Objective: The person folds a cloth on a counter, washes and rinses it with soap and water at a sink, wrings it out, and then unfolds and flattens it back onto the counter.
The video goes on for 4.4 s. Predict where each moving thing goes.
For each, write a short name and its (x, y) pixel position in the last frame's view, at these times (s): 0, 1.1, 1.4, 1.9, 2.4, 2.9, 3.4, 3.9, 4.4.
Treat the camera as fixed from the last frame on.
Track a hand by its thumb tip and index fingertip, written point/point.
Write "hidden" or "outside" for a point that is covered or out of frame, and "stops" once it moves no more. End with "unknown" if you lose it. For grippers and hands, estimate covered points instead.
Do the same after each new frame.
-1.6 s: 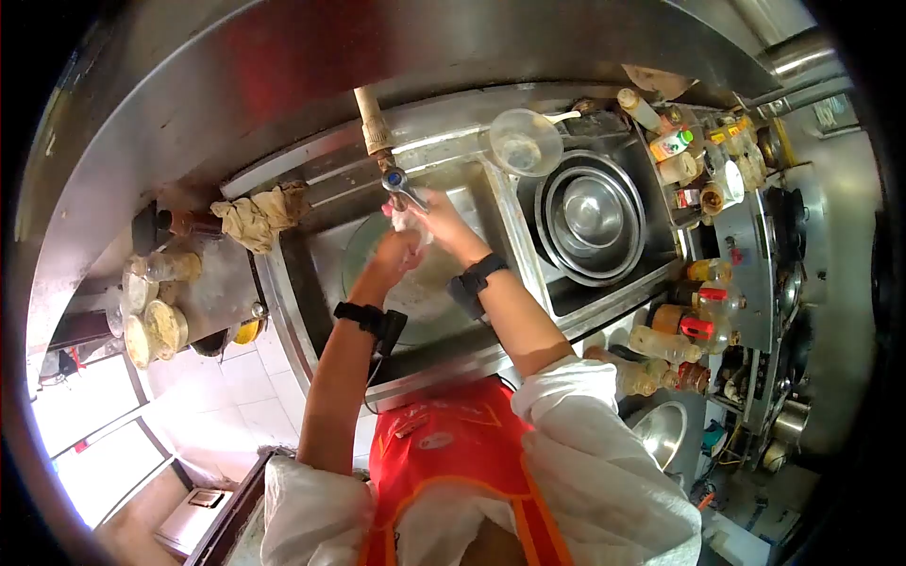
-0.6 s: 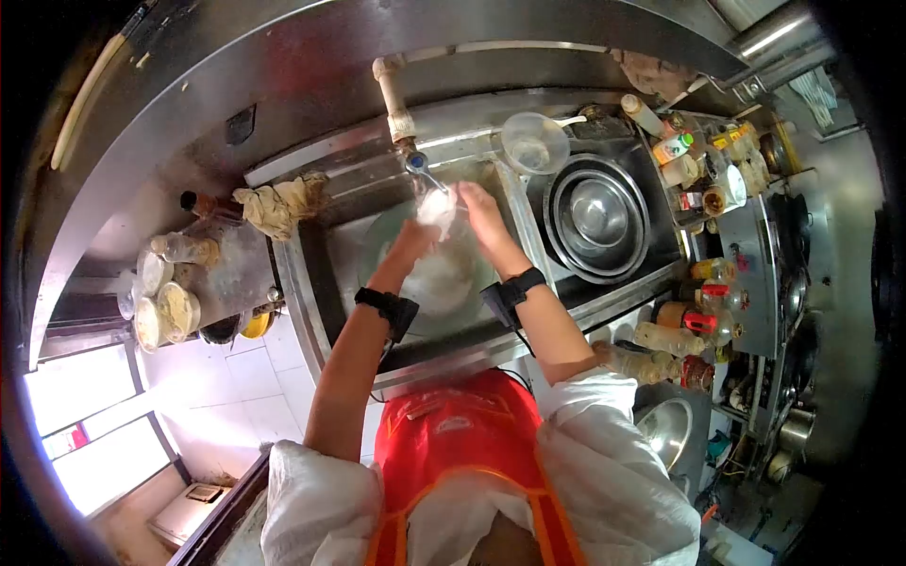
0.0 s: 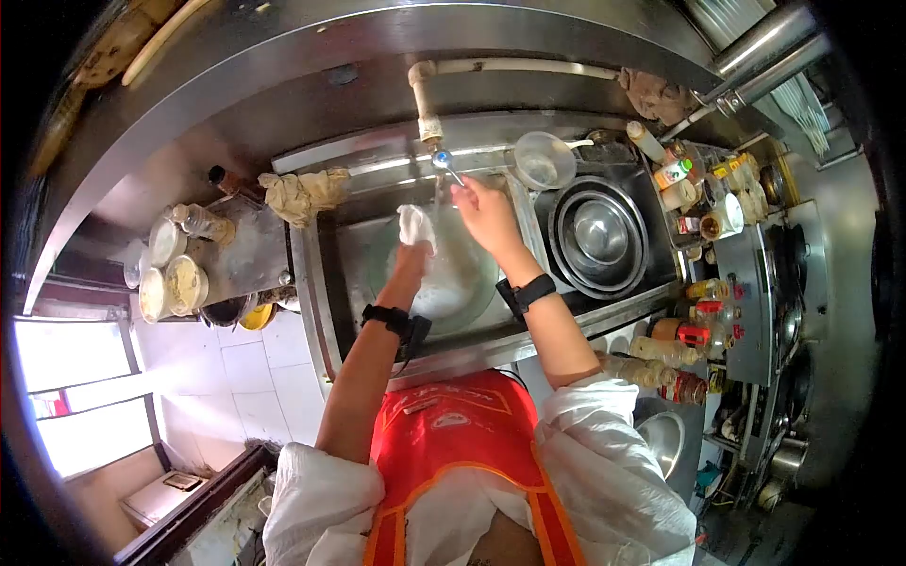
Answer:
white cloth: (416, 226) (378, 297) (358, 315) (338, 367) (347, 420) (381, 474) outside outside outside
left hand: (429, 251)/(427, 234) (383, 316)/(387, 312) (363, 330)/(368, 331) (351, 373)/(339, 360) (370, 422)/(361, 415) (411, 471)/(408, 466) outside/(408, 565) outside outside
right hand: (457, 189)/(459, 182) (462, 294)/(456, 290) (461, 296)/(453, 305) (417, 356)/(417, 367) (400, 391)/(395, 392) (377, 493)/(369, 479) outside outside outside

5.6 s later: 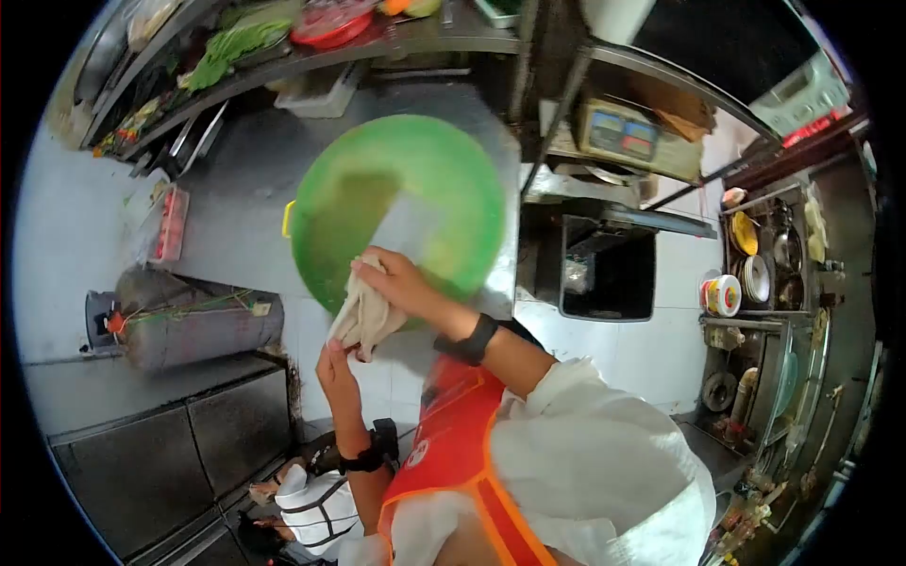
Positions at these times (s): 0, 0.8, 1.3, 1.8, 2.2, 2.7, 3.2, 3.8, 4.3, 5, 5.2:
white cloth: (367, 311) (271, 328) (210, 305) (179, 218) (236, 235) (261, 230) (257, 211) (259, 164) (260, 143) (226, 241) (214, 251)
left hand: (333, 341)/(349, 330) (238, 309)/(249, 309) (190, 293)/(197, 295) (162, 228)/(163, 225) (213, 271)/(220, 268) (247, 229)/(238, 215) (245, 215)/(238, 197) (253, 171)/(246, 157) (256, 150)/(247, 139) (230, 255)/(221, 242) (219, 264)/(211, 254)
right hand: (360, 267)/(360, 269) (292, 326)/(305, 321) (238, 322)/(239, 314) (204, 222)/(201, 215) (224, 284)/(232, 272) (276, 232)/(300, 225) (284, 202)/(294, 202) (271, 156)/(282, 142) (268, 133)/(279, 120) (226, 253)/(227, 235) (213, 262)/(213, 244)

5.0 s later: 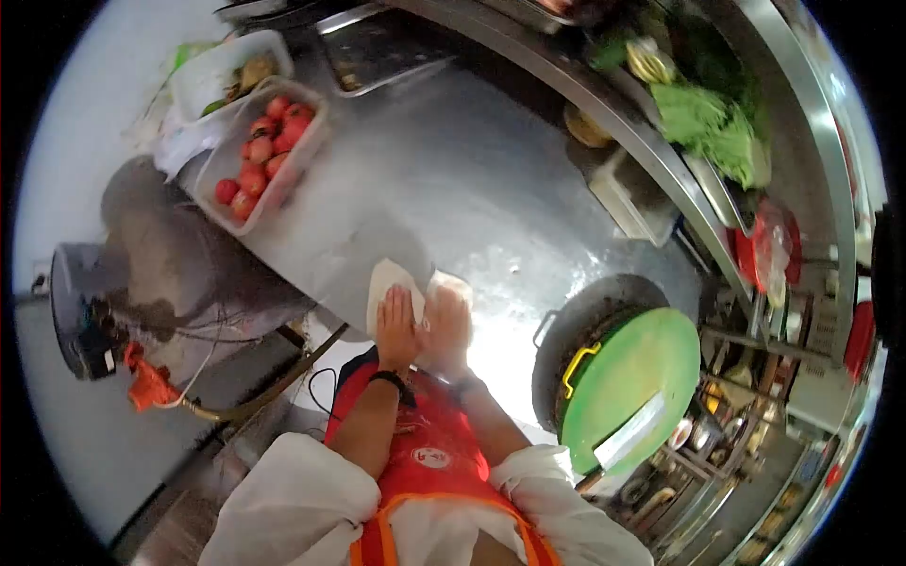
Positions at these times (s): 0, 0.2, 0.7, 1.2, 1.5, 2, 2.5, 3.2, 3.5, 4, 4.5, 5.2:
white cloth: (420, 297) (385, 297) (348, 261) (346, 195) (344, 155) (345, 144) (351, 179) (353, 307) (345, 316) (477, 307) (485, 314) (496, 262)
left hand: (418, 320)/(404, 289) (385, 318)/(368, 290) (344, 270)/(314, 262) (342, 222)/(315, 207) (352, 182)/(329, 166) (359, 165)/(339, 151) (388, 210)/(368, 188) (404, 309)/(379, 293) (406, 317)/(384, 299) (451, 328)/(454, 297) (471, 314)/(464, 284) (500, 260)/(480, 205)
right hand: (421, 322)/(431, 293) (385, 321)/(394, 289) (352, 255)/(357, 223) (344, 171)/(374, 141) (344, 140)/(362, 108) (348, 119)/(347, 104) (349, 184)/(336, 159) (333, 344)/(323, 340) (344, 310)/(335, 294) (533, 327)/(534, 313) (555, 349)/(553, 352) (510, 283)/(508, 284)

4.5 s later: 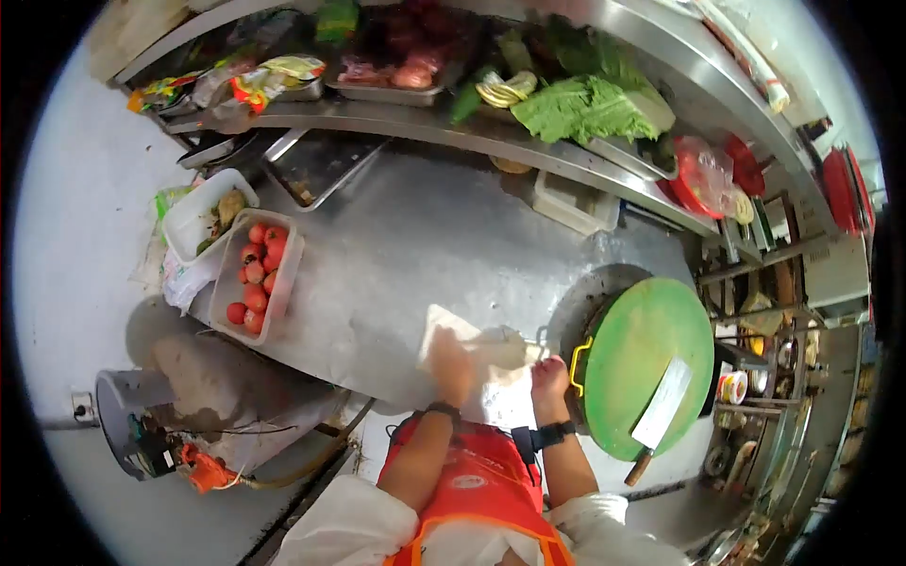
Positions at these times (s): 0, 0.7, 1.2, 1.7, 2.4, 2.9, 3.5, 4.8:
white cloth: (478, 350) (476, 304) (481, 258) (480, 252) (494, 349) (504, 328) (518, 292) (449, 380)
left hand: (467, 354)/(451, 331) (476, 301)/(442, 262) (480, 267)/(449, 228) (479, 267)/(453, 228) (500, 370)/(481, 328) (509, 350)/(493, 301) (527, 309)/(518, 265) (443, 355)/(426, 331)
right hand: (552, 357)/(551, 360) (498, 318)/(496, 319) (512, 265)/(512, 267) (497, 256)/(492, 257) (531, 358)/(531, 355) (537, 349)/(533, 351) (545, 325)/(542, 328) (491, 419)/(500, 411)

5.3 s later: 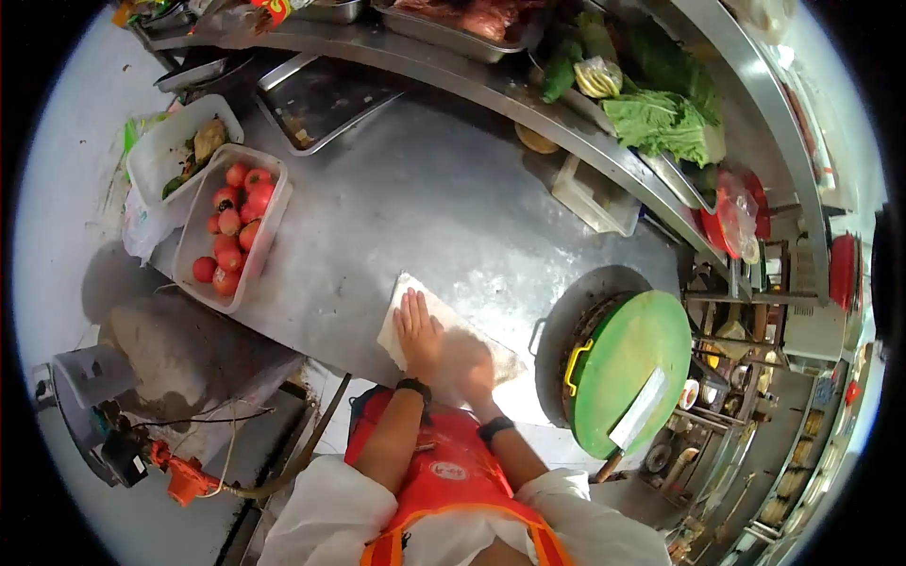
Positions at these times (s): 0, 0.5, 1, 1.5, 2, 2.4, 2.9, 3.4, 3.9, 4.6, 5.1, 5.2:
white cloth: (446, 340) (443, 300) (455, 277) (486, 340) (502, 344) (501, 346) (515, 324) (539, 278) (516, 308) (491, 358) (501, 400) (493, 399)
left hand: (432, 318)/(418, 294) (427, 283)/(409, 259) (440, 259)/(423, 232) (474, 335)/(468, 304) (492, 345)/(495, 317) (492, 344)/(498, 317) (497, 324)/(495, 298) (536, 281)/(526, 249) (474, 345)/(494, 301) (456, 367)/(476, 339) (464, 392)/(473, 386) (455, 391)/(462, 384)
right hand: (455, 360)/(454, 342) (448, 330)/(444, 301) (458, 298)/(461, 270) (504, 349)/(528, 336) (521, 350)/(544, 336) (515, 373)/(540, 361) (527, 317)/(559, 317) (550, 279)/(582, 272) (526, 317)/(550, 300) (521, 364)/(532, 351) (531, 411)/(540, 397) (526, 403)/(538, 388)

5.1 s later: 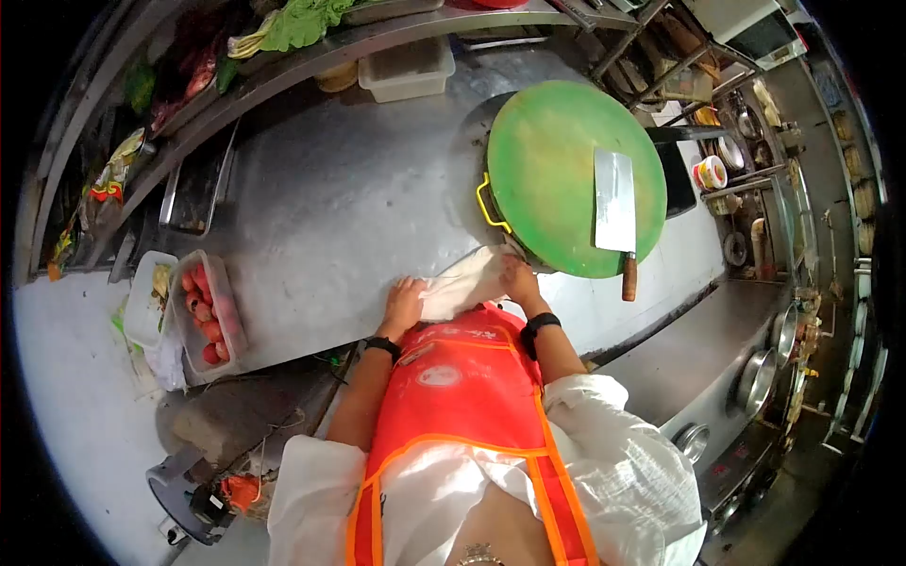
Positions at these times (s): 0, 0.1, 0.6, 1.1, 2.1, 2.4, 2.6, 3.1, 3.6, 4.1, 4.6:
white cloth: (462, 284) (454, 289) (395, 311) (450, 299) (510, 288) (501, 295) (498, 291) (500, 281) (483, 287) (533, 305) (545, 296)
left hand: (419, 299)/(422, 289) (411, 304)/(412, 294) (356, 330)/(350, 327) (404, 309)/(400, 303) (475, 302)/(469, 291) (460, 305)/(454, 293) (455, 306)/(450, 293) (457, 304)/(453, 289) (440, 309)/(437, 292) (545, 323)/(544, 317) (560, 339)/(563, 328)
right hand: (503, 276)/(504, 258) (494, 272)/(496, 252) (422, 300)/(420, 294) (490, 280)/(494, 276) (549, 291)/(547, 288) (523, 315)/(528, 297) (530, 306)/(538, 286) (518, 309)/(531, 288) (491, 311)/(519, 284) (522, 296)/(548, 271) (537, 308)/(559, 290)

